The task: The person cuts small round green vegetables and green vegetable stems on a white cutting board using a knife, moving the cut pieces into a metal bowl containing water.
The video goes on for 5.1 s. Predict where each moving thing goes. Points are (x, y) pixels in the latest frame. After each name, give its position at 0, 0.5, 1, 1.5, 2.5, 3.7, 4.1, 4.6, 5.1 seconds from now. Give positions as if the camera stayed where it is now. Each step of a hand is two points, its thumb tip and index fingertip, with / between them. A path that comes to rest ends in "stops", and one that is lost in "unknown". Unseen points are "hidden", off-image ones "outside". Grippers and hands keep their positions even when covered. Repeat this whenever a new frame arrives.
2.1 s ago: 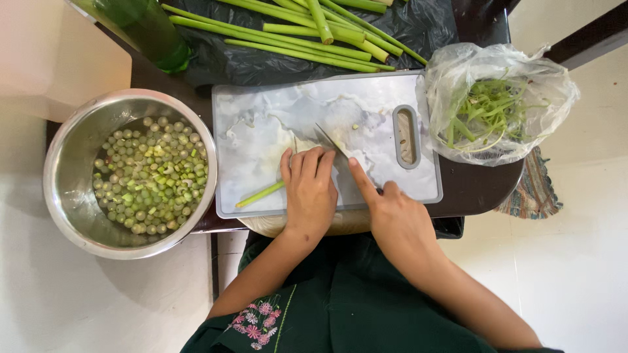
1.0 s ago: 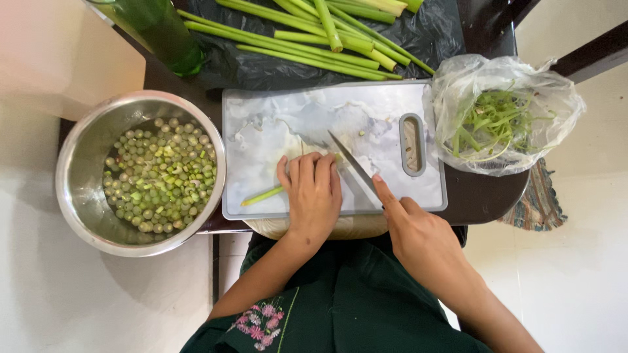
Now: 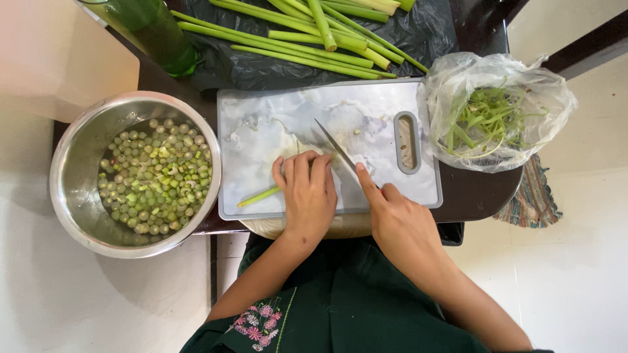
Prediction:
knife with red and black handle: (350, 163) (355, 183) (355, 178) (343, 165) (344, 179) (334, 170) (339, 173) (328, 161) (336, 175)
left hand: (326, 170)/(328, 157) (326, 170)/(327, 159) (324, 174)/(320, 160) (321, 172)/(321, 163) (318, 173)/(319, 162) (318, 173)/(316, 164) (318, 172)/(314, 165) (316, 176)/(311, 164) (310, 176)/(310, 171)
right hand: (379, 209)/(362, 165) (385, 234)/(367, 184) (384, 224)/(367, 178) (371, 208)/(353, 164) (379, 229)/(353, 180) (366, 220)/(341, 173) (373, 221)/(350, 174) (361, 205)/(338, 160) (369, 219)/(346, 176)

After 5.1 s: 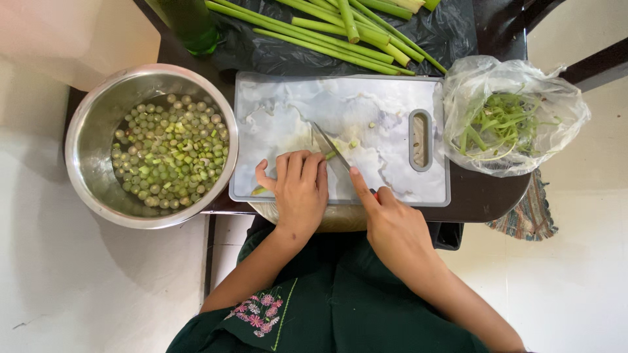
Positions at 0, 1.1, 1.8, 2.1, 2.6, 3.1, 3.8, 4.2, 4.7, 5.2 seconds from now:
knife with red and black handle: (346, 166) (344, 169) (343, 173) (331, 158) (333, 163) (338, 172) (330, 163) (340, 172) (337, 164) (348, 167)
left hand: (320, 164)/(321, 159) (321, 164)/(321, 160) (321, 165)/(321, 160) (320, 165)/(321, 162) (321, 166)/(320, 162) (321, 166)/(320, 162) (319, 168)/(317, 161) (314, 171)/(313, 164) (316, 173)/(311, 158) (329, 176)/(324, 153)
right hand: (376, 211)/(357, 166) (374, 214)/(354, 169) (373, 218)/(352, 173) (361, 204)/(341, 158) (362, 210)/(342, 164) (368, 219)/(348, 172) (359, 211)/(338, 164) (372, 219)/(350, 172) (359, 204)/(346, 164) (363, 204)/(366, 179)

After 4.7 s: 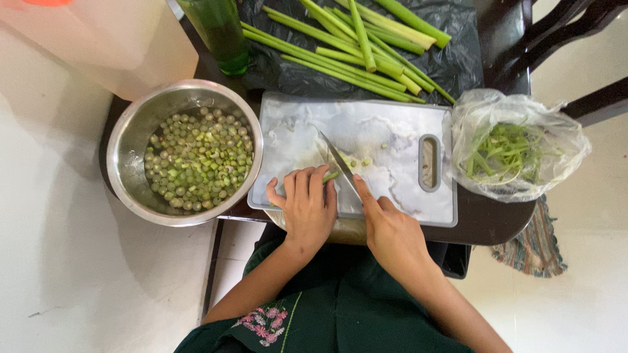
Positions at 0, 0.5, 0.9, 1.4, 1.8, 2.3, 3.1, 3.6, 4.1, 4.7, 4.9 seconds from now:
knife with red and black handle: (349, 176) (359, 180) (371, 182) (390, 189) (418, 197) (359, 199) (341, 180) (341, 183) (340, 186) (339, 187) (332, 178)
left hand: (330, 184)/(325, 170) (342, 186)/(339, 165) (367, 200)/(372, 178) (376, 194)/(373, 164) (358, 188)/(348, 158) (325, 182)/(324, 175) (325, 179)/(324, 174) stops
right hand: (368, 216)/(358, 177) (372, 216)/(375, 193) (387, 221)/(379, 181) (407, 225)/(421, 186) (434, 228)/(449, 199) (383, 235)/(371, 196) (369, 229)/(352, 181) (370, 230)/(351, 184) (371, 235)/(351, 185) (370, 236)/(349, 187) (359, 222)/(343, 180)

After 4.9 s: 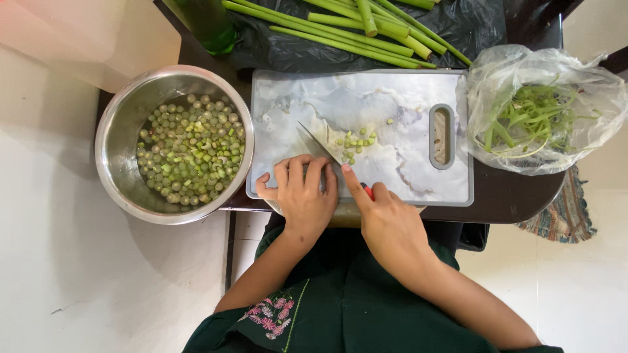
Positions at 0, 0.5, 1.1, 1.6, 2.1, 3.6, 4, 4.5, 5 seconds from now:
knife with red and black handle: (339, 164) (340, 169) (339, 166) (338, 170) (341, 168) (337, 175) (332, 173) (329, 171) (326, 168)
left hand: (327, 165)/(326, 161) (324, 166)/(324, 163) (323, 167)/(324, 162) (322, 168)/(321, 163) (317, 173)/(316, 167) (316, 173)/(313, 170) (316, 173)/(315, 169) (316, 173)/(315, 170) (315, 178)/(308, 167)
right hand: (369, 210)/(351, 166) (371, 218)/(350, 172) (372, 214)/(349, 169) (376, 221)/(351, 172) (378, 213)/(353, 168) (373, 225)/(348, 177) (370, 221)/(344, 175) (365, 217)/(340, 173) (364, 214)/(335, 169)

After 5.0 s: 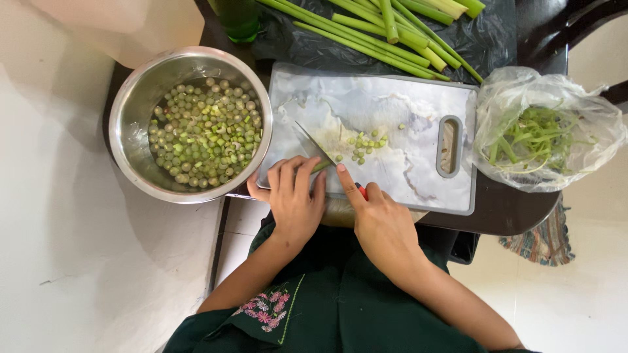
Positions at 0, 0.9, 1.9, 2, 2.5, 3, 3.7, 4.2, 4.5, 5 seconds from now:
knife with red and black handle: (334, 164) (339, 166) (330, 163) (335, 164) (332, 166) (329, 166) (331, 174) (367, 181) (403, 171) (327, 162)
peeled green vegetable stem: (311, 171) (308, 173) (308, 172) (308, 173) (307, 173) (307, 174) (306, 175) (309, 177) (300, 181) (300, 181)
bunch of chopped green stem slices: (364, 144) (364, 144) (364, 144) (364, 144) (364, 144) (364, 144) (364, 144) (355, 148) (374, 146) (295, 146)
left hand: (322, 173)/(318, 160) (314, 173)/(311, 168) (312, 172)/(310, 169) (313, 172)/(310, 169) (312, 174)/(309, 168) (311, 172)/(309, 169) (312, 173)/(310, 168) (322, 178)/(314, 160) (369, 200)/(351, 166) (337, 232)/(307, 188)
right hand: (365, 212)/(343, 165) (369, 207)/(349, 165) (360, 205)/(341, 164) (362, 204)/(344, 165) (360, 205)/(341, 167) (357, 206)/(338, 167) (363, 218)/(341, 175) (382, 204)/(389, 163) (414, 198)/(435, 182) (350, 188)/(356, 173)

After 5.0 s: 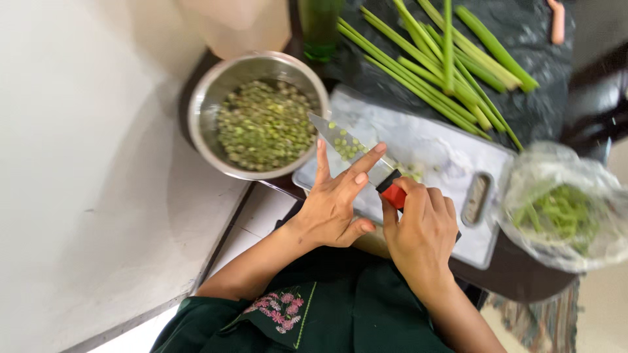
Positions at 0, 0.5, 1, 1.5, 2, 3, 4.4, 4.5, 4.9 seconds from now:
knife with red and black handle: (373, 167) (321, 153) (320, 156) (336, 166) (395, 179) (364, 188) (369, 190) (363, 193) (362, 183)
left hand: (371, 227)/(362, 176) (268, 163)/(236, 97) (261, 162)/(238, 92) (249, 153)/(240, 86) (308, 163)/(309, 139) (342, 180)/(343, 170) (338, 182)/(338, 173) stops
right hand: (387, 196)/(399, 182) (340, 182)/(351, 168) (341, 188)/(348, 171) (354, 197)/(363, 177) (396, 207)/(406, 182) (381, 229)/(375, 192) (384, 230)/(379, 195) (381, 234)/(375, 198) (380, 228)/(371, 190)

